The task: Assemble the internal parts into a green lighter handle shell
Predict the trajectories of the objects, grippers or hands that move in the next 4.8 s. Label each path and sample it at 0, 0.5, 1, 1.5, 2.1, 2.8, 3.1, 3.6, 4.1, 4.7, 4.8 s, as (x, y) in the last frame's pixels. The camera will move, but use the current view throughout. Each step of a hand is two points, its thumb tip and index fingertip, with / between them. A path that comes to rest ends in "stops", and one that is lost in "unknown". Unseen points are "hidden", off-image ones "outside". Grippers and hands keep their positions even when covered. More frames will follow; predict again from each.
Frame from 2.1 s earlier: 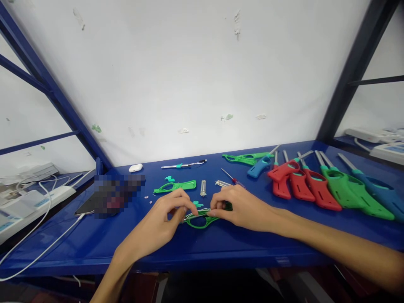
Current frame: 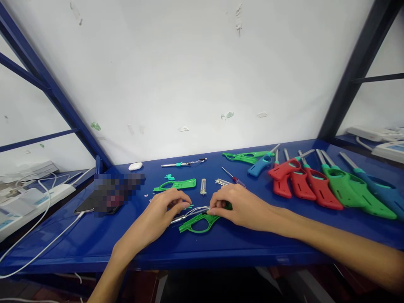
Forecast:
teal plastic trigger: (190, 206) (190, 204) (197, 209) (202, 209) (199, 203) (200, 201) (200, 203) (201, 203) (202, 205) (203, 209) (203, 213)
metal nozzle tube with wires and igniter: (177, 220) (182, 216) (182, 217) (171, 220) (176, 210) (176, 209) (176, 207) (176, 207) (175, 205) (174, 207) (168, 208)
left hand: (189, 201)/(191, 206) (190, 196)/(189, 203) (202, 198)/(196, 209) (201, 205)/(200, 208) (198, 200)/(197, 207) (198, 199)/(194, 206) (197, 200)/(194, 207) (197, 201)/(194, 209) (197, 202)/(196, 212) (195, 208)/(196, 215) (196, 212)/(197, 219)
right hand: (207, 212)/(214, 213) (206, 209)/(214, 211) (206, 208)/(213, 210) (207, 203)/(212, 206) (207, 199)/(211, 202) (207, 201)/(212, 202) (207, 202)/(213, 203) (207, 202)/(213, 202) (211, 205)/(211, 197) (210, 209)/(208, 201) (208, 212)/(208, 203)

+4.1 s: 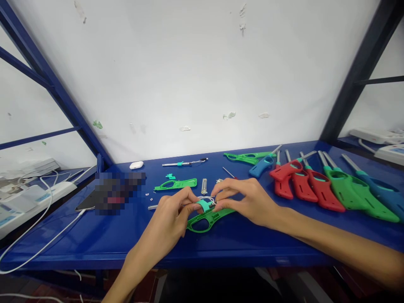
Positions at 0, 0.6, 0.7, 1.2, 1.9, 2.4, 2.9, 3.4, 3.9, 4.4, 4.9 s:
teal plastic trigger: (204, 205) (204, 208) (205, 212) (205, 220) stops
metal nozzle tube with wires and igniter: (177, 204) (175, 206) (169, 207) (167, 212) (167, 211) (167, 211) (166, 211) (168, 212) (168, 213) (177, 215) (180, 220)
left hand: (199, 201)/(198, 211) (197, 207)/(198, 215) (198, 212)/(198, 218) (198, 219)/(203, 222) (192, 212)/(202, 212) (191, 212)/(202, 212) (190, 215)/(203, 213) (190, 227)/(205, 219) (190, 228)/(207, 217) (179, 214)/(185, 211) (177, 221)/(185, 218)
right hand: (212, 204)/(212, 196) (211, 209)/(209, 201) (210, 211)/(210, 203) (209, 218)/(213, 215) (213, 218)/(212, 218) (213, 218)/(211, 218) (213, 215)/(210, 216) (210, 211)/(212, 216) (209, 222)/(208, 219) (208, 222)/(211, 221) (208, 221)/(211, 221)

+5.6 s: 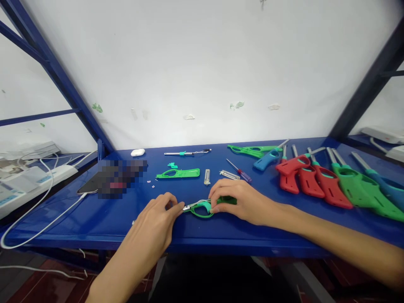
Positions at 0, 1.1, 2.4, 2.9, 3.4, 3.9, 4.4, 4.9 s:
metal nozzle tube with wires and igniter: (183, 209) (175, 211) (183, 208) (182, 208) (180, 209) stops
left hand: (172, 209)/(186, 206) (174, 211)/(196, 209) (181, 207)/(188, 212) (182, 206)/(186, 215) (182, 206)/(186, 212) (182, 206)/(187, 214) (181, 207)/(188, 210) (182, 209)/(190, 205)

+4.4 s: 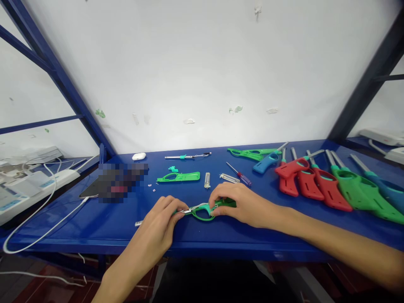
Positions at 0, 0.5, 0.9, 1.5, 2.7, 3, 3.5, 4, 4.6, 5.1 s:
left hand: (182, 210)/(188, 213) (183, 213)/(190, 208) (184, 211)/(192, 210) stops

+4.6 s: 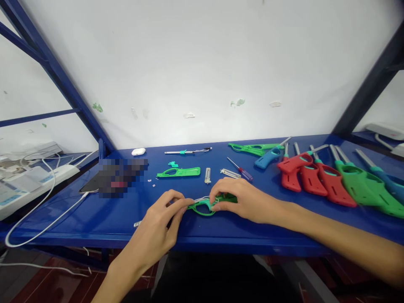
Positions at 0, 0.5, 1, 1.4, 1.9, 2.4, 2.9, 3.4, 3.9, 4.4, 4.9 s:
left hand: (184, 209)/(197, 203) (187, 208)/(195, 204) (184, 209)/(193, 209) (188, 212)/(194, 209) (186, 207)/(193, 209) (178, 212)/(201, 203) (178, 212)/(205, 202) (179, 212)/(204, 202) (178, 211)/(204, 203) (181, 210)/(201, 205) (177, 213)/(205, 204)
right hand: (210, 209)/(212, 206) (211, 209)/(212, 206) (211, 209)/(212, 206) (210, 208)/(212, 206) (209, 211)/(200, 201) (212, 211)/(202, 205) (210, 210)/(202, 202) (212, 210)/(203, 205) (212, 209)/(204, 205) (212, 210)/(208, 205) (212, 211)/(211, 208)

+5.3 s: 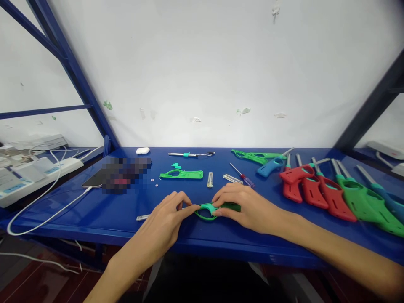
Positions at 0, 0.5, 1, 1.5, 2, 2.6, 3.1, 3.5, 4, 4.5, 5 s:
tiny white plastic piece: (157, 185) (157, 185) (157, 185) hidden hidden hidden (196, 180) (198, 181) (200, 181) (202, 181) (204, 180)
left hand: (180, 212)/(206, 207) (181, 211)/(204, 208) (179, 210)/(203, 205) (164, 186)/(173, 183) (156, 184)/(154, 179) (165, 169)/(162, 169) (196, 178)/(198, 181) (195, 178)/(200, 182) (195, 177)/(191, 185) (197, 177)/(186, 185) (200, 178)/(186, 185)
right hand: (214, 214)/(212, 210) (218, 219)/(214, 214) (225, 178)/(222, 186) (223, 181)/(210, 176) (216, 183)/(217, 179) (213, 181)/(211, 177) (212, 186)/(206, 183) (214, 183)/(206, 182) (216, 179)/(208, 182) (217, 178)/(208, 181) (220, 176)/(210, 181)

